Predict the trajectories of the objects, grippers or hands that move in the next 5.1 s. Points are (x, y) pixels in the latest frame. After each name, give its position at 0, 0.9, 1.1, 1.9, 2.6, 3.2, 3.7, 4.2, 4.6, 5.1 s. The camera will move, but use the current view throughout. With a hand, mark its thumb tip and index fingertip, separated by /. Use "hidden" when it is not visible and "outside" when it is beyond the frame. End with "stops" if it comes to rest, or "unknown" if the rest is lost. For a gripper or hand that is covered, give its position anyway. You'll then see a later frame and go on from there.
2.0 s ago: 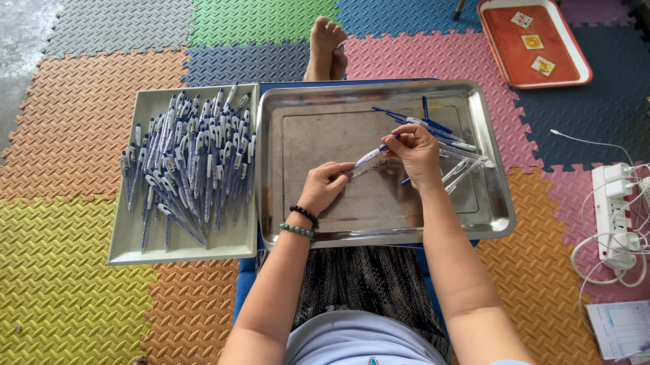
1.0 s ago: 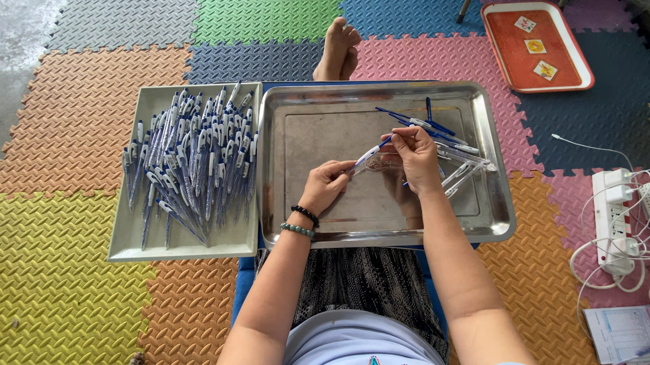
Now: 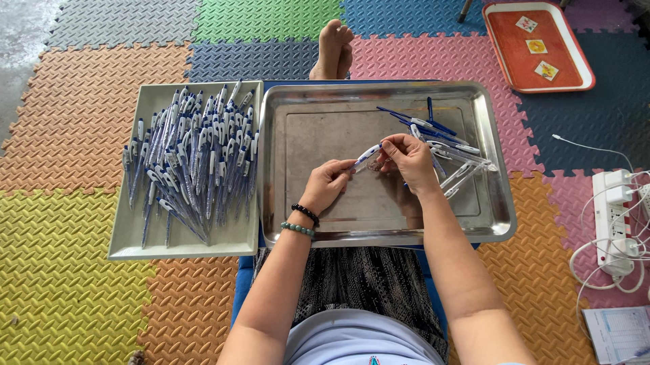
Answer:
clear pen with white clip and blue top: (361, 161) (343, 143) (286, 127) (212, 144) hidden hidden hidden hidden hidden hidden
clear pen barrel with white clip: hidden hidden hidden hidden (377, 163) (355, 153) (352, 154) (352, 158) (358, 164) (363, 166)
left hand: (347, 173)/(355, 161) (336, 164)/(340, 147) (285, 149)/(285, 131) (219, 161)/(212, 145) (359, 168)/(368, 155) (354, 170)/(354, 161) (353, 167)/(354, 157) (355, 171)/(353, 158) (363, 179)/(359, 165) (365, 182)/(363, 169)
right hand: (382, 141)/(381, 141) (390, 132)/(391, 133) (395, 130)/(395, 131) (419, 127)/(424, 129) (393, 170)/(392, 165) (441, 159)/(439, 154) (437, 162)/(440, 159) (439, 161)/(441, 158) (395, 137)/(399, 131) (373, 136)/(381, 132)

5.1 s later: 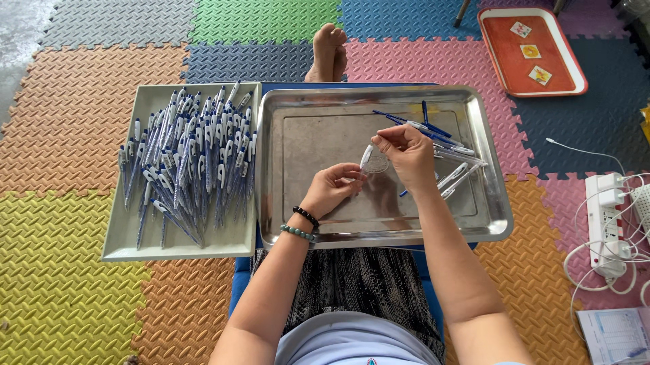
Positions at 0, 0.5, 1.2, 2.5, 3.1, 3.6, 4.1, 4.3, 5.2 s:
thin blue ink refill: hidden hidden (415, 151) (403, 132) (379, 150) (364, 162) (364, 170) (363, 172) hidden
left hand: (364, 184)/(361, 170) (362, 183)/(360, 169) (361, 182)/(359, 168) (362, 185)/(361, 172) (365, 188)/(365, 171) (360, 184)/(362, 169) (359, 183)/(365, 169) (358, 183)/(364, 167) (355, 183)/(354, 155)
right hand: (372, 138)/(380, 134) (419, 135)/(420, 134) (416, 146)/(417, 145) (426, 112)/(424, 103) (379, 133)/(389, 126) (406, 147)/(407, 143) (379, 141)/(378, 143) (380, 140)/(379, 142) (413, 197)/(413, 188)

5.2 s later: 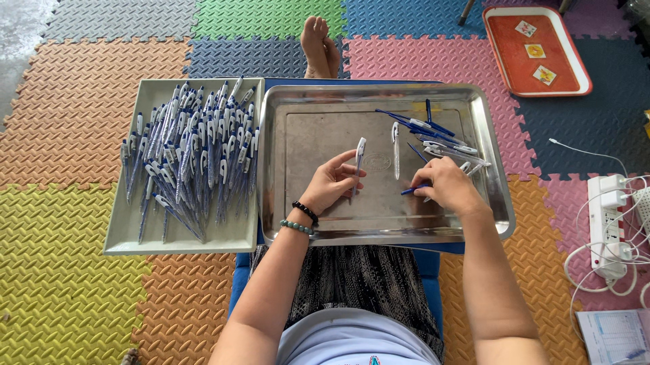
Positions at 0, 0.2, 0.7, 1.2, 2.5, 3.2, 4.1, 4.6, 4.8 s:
clear pen barrel with white clip: (357, 166) (359, 169) (363, 172) (365, 172) (366, 171) (366, 169) (361, 169) (245, 132) (223, 142)
short blue pen plunger: (412, 189) (407, 170) (392, 143) (387, 142) (383, 145) (379, 149) (375, 146) hidden hidden
left hand: (358, 181)/(357, 152) (360, 180)/(361, 158) (363, 185)/(365, 164) (365, 186)/(367, 164) (364, 186)/(366, 165) (364, 184)/(368, 168) (363, 182)/(365, 167) (248, 143)/(244, 130) (225, 153)/(226, 148)
right hand: (415, 195)/(416, 186) (403, 177)/(402, 171) (393, 134)/(400, 128) (382, 135)/(390, 129) (384, 135)/(384, 130) (381, 140)/(379, 143) (390, 135)/(388, 138) (410, 131)/(408, 132) (434, 124)/(434, 125)

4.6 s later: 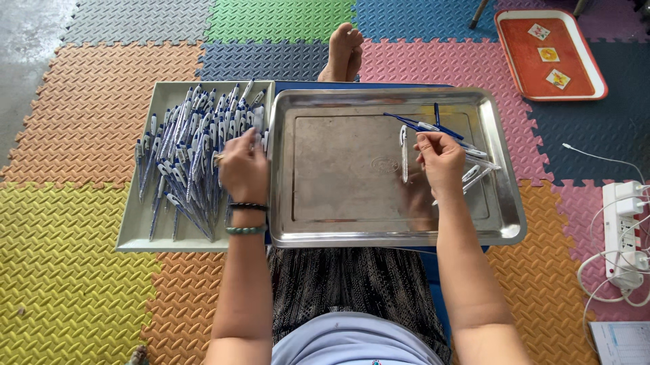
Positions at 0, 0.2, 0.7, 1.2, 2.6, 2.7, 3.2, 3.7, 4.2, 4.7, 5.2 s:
clear pen barrel with white clip: (255, 134) (233, 144) hidden hidden hidden hidden hidden hidden hidden hidden hidden
clear pen barrel with white clip: (404, 153) (404, 153) (404, 153) (390, 157) (391, 173) (385, 174) (383, 175) (372, 178) (378, 175) (386, 181) (381, 185)
thin blue ink refill: hidden hidden hidden hidden (409, 178) (409, 178) (409, 178) (409, 178) (412, 179) (436, 155) (420, 151)
left hand: (258, 145)/(255, 132) (235, 154)/(237, 149) (298, 146)/(298, 137) (363, 169)/(362, 158) (375, 192)/(380, 176) (376, 193)/(380, 177) (376, 192)/(381, 178) (376, 190)/(379, 174) (372, 186)/(377, 169) (375, 192)/(382, 176) (378, 196)/(386, 179)
right hand: (419, 134)/(418, 136) (444, 128)/(444, 129) (432, 146)/(432, 141) (389, 163)/(389, 157) (412, 129)/(413, 130) (406, 128)/(407, 130) (395, 140)/(397, 141) (404, 159)/(405, 155) (425, 184)/(428, 181) (469, 136)/(464, 138) (458, 124)/(451, 126)

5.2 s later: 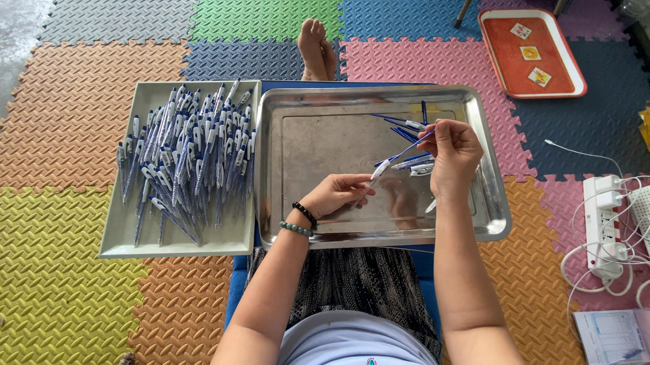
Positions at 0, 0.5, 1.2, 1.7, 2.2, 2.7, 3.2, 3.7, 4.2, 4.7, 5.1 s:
clear pen barrel with white clip: (370, 180) (369, 177) (360, 172) (362, 175) (363, 175) (359, 169) stops
thin blue ink refill: (408, 148) (372, 174) hidden hidden hidden hidden hidden hidden hidden hidden hidden
short blue pen plunger: hidden hidden (386, 165) (394, 153) (394, 153) (386, 143) (385, 145) (385, 148) (383, 148) stops
left hand: (368, 194)/(375, 177) (365, 188)/(373, 173) (358, 181)/(364, 166) (360, 186)/(367, 170) (359, 186)/(367, 172) (353, 178)/(359, 164) stops
right hand: (444, 121)/(438, 123) (384, 143)/(388, 147) (389, 164)/(391, 161) (401, 143)/(402, 149) (398, 140)/(401, 148) (394, 133)/(388, 129) (389, 140)/(390, 133) (391, 139)/(393, 138) (388, 139)/(383, 140) (379, 146)/(379, 148) (380, 147)/(381, 154)

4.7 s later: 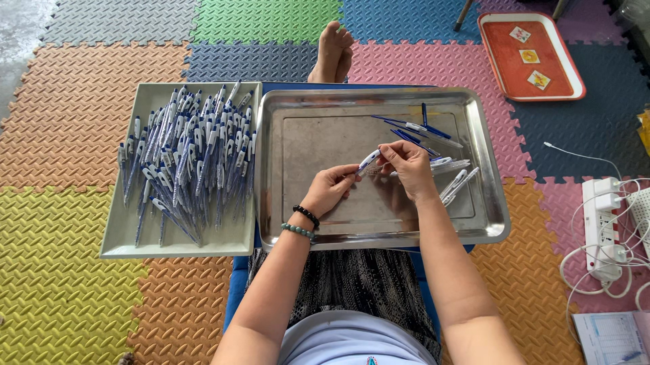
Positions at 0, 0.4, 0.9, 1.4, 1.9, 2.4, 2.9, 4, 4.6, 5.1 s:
clear pen barrel with white clip: (360, 169) (361, 170) (360, 165) (240, 142) (245, 150) hidden hidden hidden hidden hidden
clear pen barrel with white clip: (433, 134) (433, 134) (433, 134) (433, 134) (432, 134) (373, 144) (344, 161) (351, 166) (360, 173) (354, 172)
left hand: (353, 177)/(358, 167) (354, 179)/(360, 168) (353, 175)/(358, 166) (242, 150)/(240, 144) (251, 145)/(247, 140) (353, 160)/(353, 155) (348, 159)/(349, 159) (353, 173)/(352, 157) (360, 182)/(363, 165) (356, 177)/(361, 164)
right hand: (379, 146)/(379, 149) (380, 147)/(381, 154) (380, 143)/(378, 146) (413, 130)/(411, 131) (442, 136)/(442, 132) (382, 156)/(382, 153) (421, 175)/(423, 168) (387, 138)/(388, 131) (375, 143)/(379, 139) (403, 137)/(404, 137)

